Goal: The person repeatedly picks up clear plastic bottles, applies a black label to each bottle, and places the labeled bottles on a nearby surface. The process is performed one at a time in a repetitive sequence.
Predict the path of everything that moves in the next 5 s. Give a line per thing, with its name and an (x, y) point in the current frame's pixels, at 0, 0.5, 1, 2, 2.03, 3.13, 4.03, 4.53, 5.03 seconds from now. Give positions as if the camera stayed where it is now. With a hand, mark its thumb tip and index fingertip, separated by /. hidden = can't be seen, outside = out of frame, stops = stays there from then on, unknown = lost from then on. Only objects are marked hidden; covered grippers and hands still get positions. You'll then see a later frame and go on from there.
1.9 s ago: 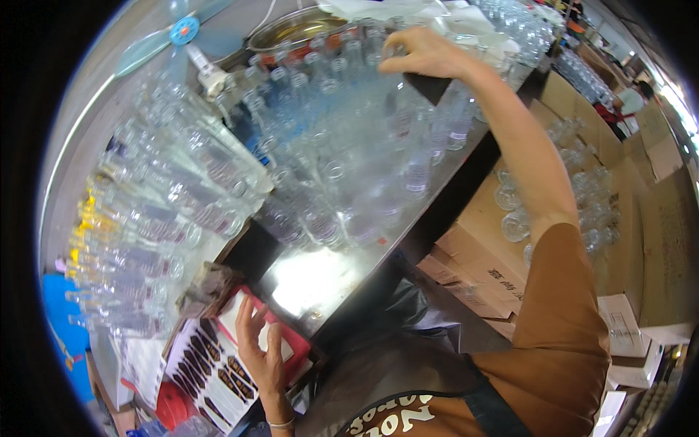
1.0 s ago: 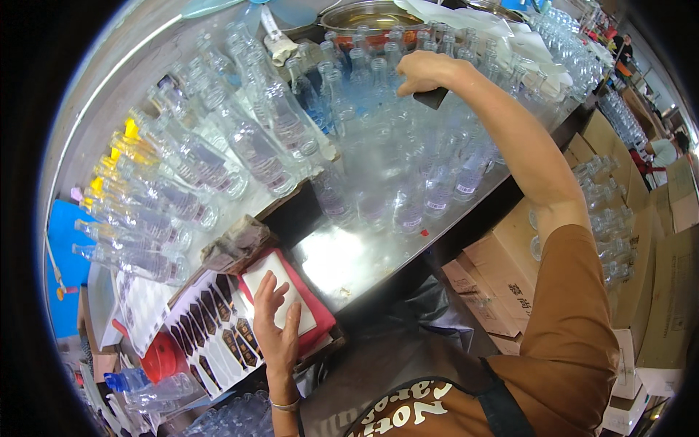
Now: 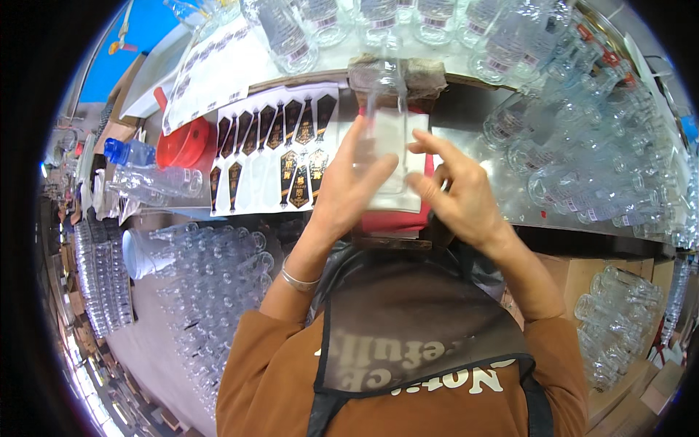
black square scraper: (440, 224) (440, 218) (439, 227) (474, 208) (472, 208) (429, 155) (432, 162) (446, 230) (439, 216)
black tie-shaped label: (234, 181) (234, 181) (234, 181) (313, 120) (353, 101) (403, 139) stops
left hand: (391, 156)/(363, 121) (398, 172)/(375, 127) (271, 156)/(242, 148) (307, 140)/(313, 129) (335, 130)/(340, 114) (403, 146)/(393, 97) (401, 138)/(393, 86) (389, 171)/(369, 123) (390, 156)/(374, 124)
right hand: (417, 165)/(425, 124) (417, 159)/(410, 142) (413, 179)/(422, 138) (467, 155)/(461, 139) (463, 155)/(457, 138) (402, 83)/(411, 107) (403, 92)/(407, 102) (413, 178)/(420, 143) (413, 154)/(415, 138)

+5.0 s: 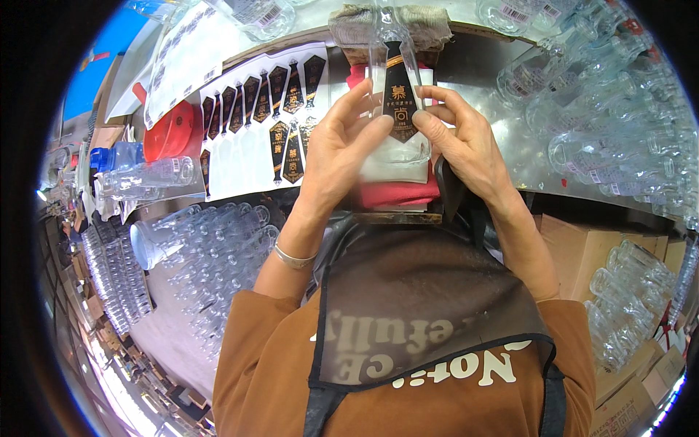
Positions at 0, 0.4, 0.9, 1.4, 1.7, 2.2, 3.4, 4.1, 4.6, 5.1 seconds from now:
black square scraper: (450, 188) (452, 187) (469, 158) (460, 104) (426, 14) outside (428, 151) (448, 73) (458, 30) (464, 68)
left hand: (389, 122)/(370, 85) (391, 121)/(369, 86) (390, 101)/(371, 48) (396, 101)/(383, 47) (399, 102)/(360, 33) (404, 101)/(355, 32) (396, 175)/(347, 85) (403, 172)/(354, 83) (376, 102)/(354, 66) (382, 29)/(387, 65)
right hand: (417, 118)/(418, 98) (418, 119)/(418, 99) (462, 82)/(435, 94) (471, 89)/(459, 75) (429, 13)/outside (419, 1)/outside (437, 151)/(424, 133) (414, 163)/(400, 153) (456, 25)/(460, 4) (471, 54)/(471, 37)

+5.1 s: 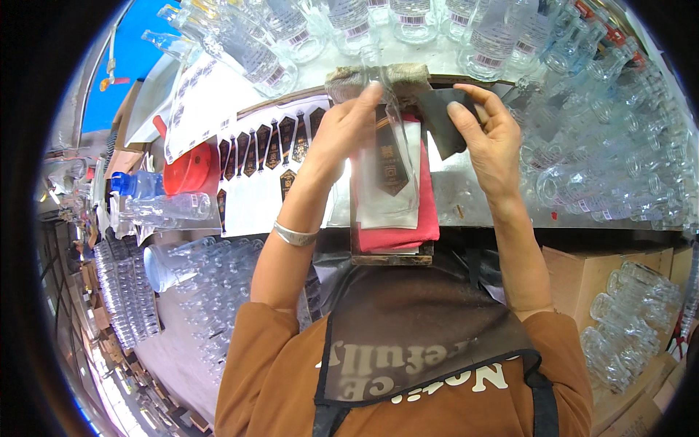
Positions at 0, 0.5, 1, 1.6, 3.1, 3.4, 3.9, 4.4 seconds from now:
clear bottle: (386, 140) (385, 143) (388, 143) (391, 142) (404, 145) (398, 142) (392, 137) (391, 132)
black square scraper: (446, 120) (422, 117) (410, 102) (416, 197) (466, 231) (460, 227) (450, 219) (439, 211)
clear barcode label: hidden hidden hidden hidden (193, 130) (231, 129) (392, 157) (391, 151)
left hand: (373, 88)/(381, 120) (361, 93)/(395, 102) (332, 115)/(355, 109) (406, 208)/(356, 141) (207, 142)/(198, 130) (223, 145)/(224, 134) (395, 215)/(401, 175) (389, 164)/(382, 117)
right hand: (450, 107)/(452, 88) (421, 106)/(434, 92) (410, 104)/(396, 85) (428, 204)/(413, 189) (448, 181)/(449, 153) (422, 211)/(426, 157) (412, 212)/(419, 157) (405, 160)/(411, 131)

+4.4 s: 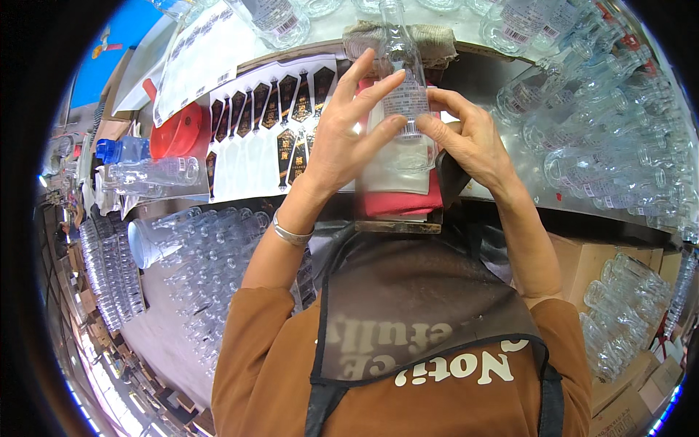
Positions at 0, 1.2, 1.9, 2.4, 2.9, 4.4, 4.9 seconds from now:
clear bottle: (404, 93) (404, 96) (412, 96) (409, 97) (400, 104) (430, 139) (675, 299)
black square scraper: (451, 178) (468, 111) (449, 67) (427, 27) (422, 189) hidden (664, 345)
left hand: (404, 123)/(402, 74) (405, 132)/(404, 81) (415, 176)/(340, 100) (401, 173)/(344, 101) (388, 177)/(349, 109) (399, 133)/(382, 75) (419, 141)/(415, 81)
right hand: (421, 121)/(425, 94) (483, 90)/(469, 85) (393, 166)/(382, 160) (424, 71)/(419, 53) (444, 177)/(433, 157) (440, 80)/(448, 47) unknown

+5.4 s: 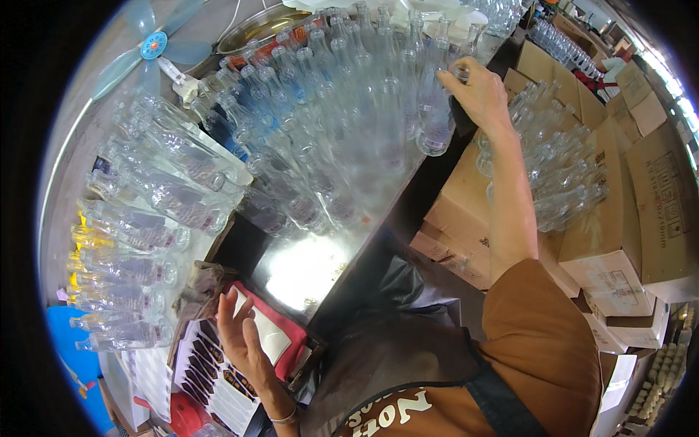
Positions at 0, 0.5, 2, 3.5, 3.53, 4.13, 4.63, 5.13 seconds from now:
clear bottle: (440, 113) (421, 120) hidden hidden hidden hidden hidden hidden
clear bottle: hidden hidden (494, 4) (240, 300) stops
black square scraper: (461, 116) (433, 116) (537, 51) (327, 315) (327, 316) (292, 317) (262, 316) (267, 304)
black tie-shaped label: (233, 382) (233, 382) (233, 382) (233, 382) (233, 382) (212, 354) (252, 320) (253, 317)
left hand: (243, 318)/(224, 294) (251, 314)/(230, 293) (261, 322)/(239, 301) (265, 397)/(246, 392) (266, 398)/(249, 393) (195, 415)/(199, 367) (248, 326)/(203, 317) (248, 325)/(211, 307)
right hand: (439, 75)/(456, 70) (410, 79)/(430, 73) outside (284, 299)/(274, 284) (283, 299)/(274, 285) (212, 366)/(198, 361) (220, 318)/(222, 310) (216, 302)/(221, 284)

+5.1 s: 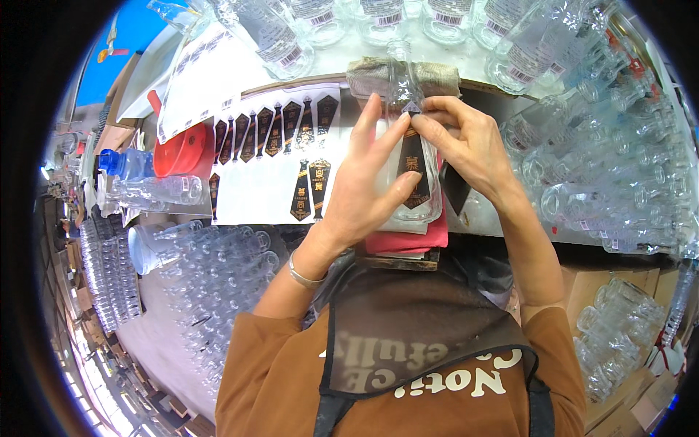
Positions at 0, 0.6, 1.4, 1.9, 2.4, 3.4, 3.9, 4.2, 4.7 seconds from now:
black square scraper: (455, 186) (448, 174) (465, 232) (456, 238) (457, 236) (456, 154) (454, 108) (448, 96) (475, 131)
black tie-shaped label: (412, 167) (415, 160) (414, 153) (413, 152) (413, 153) (414, 156) stops
left hand: (412, 174)/(405, 115) (423, 168)/(400, 104) (398, 161)/(377, 113) (405, 180)/(383, 130) (404, 180)/(382, 130) (417, 188)/(380, 131) (417, 193)/(381, 132) (371, 148)/(366, 117) (404, 90)/(400, 113)
right hand: (419, 118)/(424, 107) (411, 104)/(423, 110) (436, 172)/(431, 155) (428, 182)/(433, 155) (430, 178)/(430, 155) (458, 153)/(450, 126) (436, 99)/(419, 82) (457, 96)/(447, 72) (486, 117)/(480, 97)

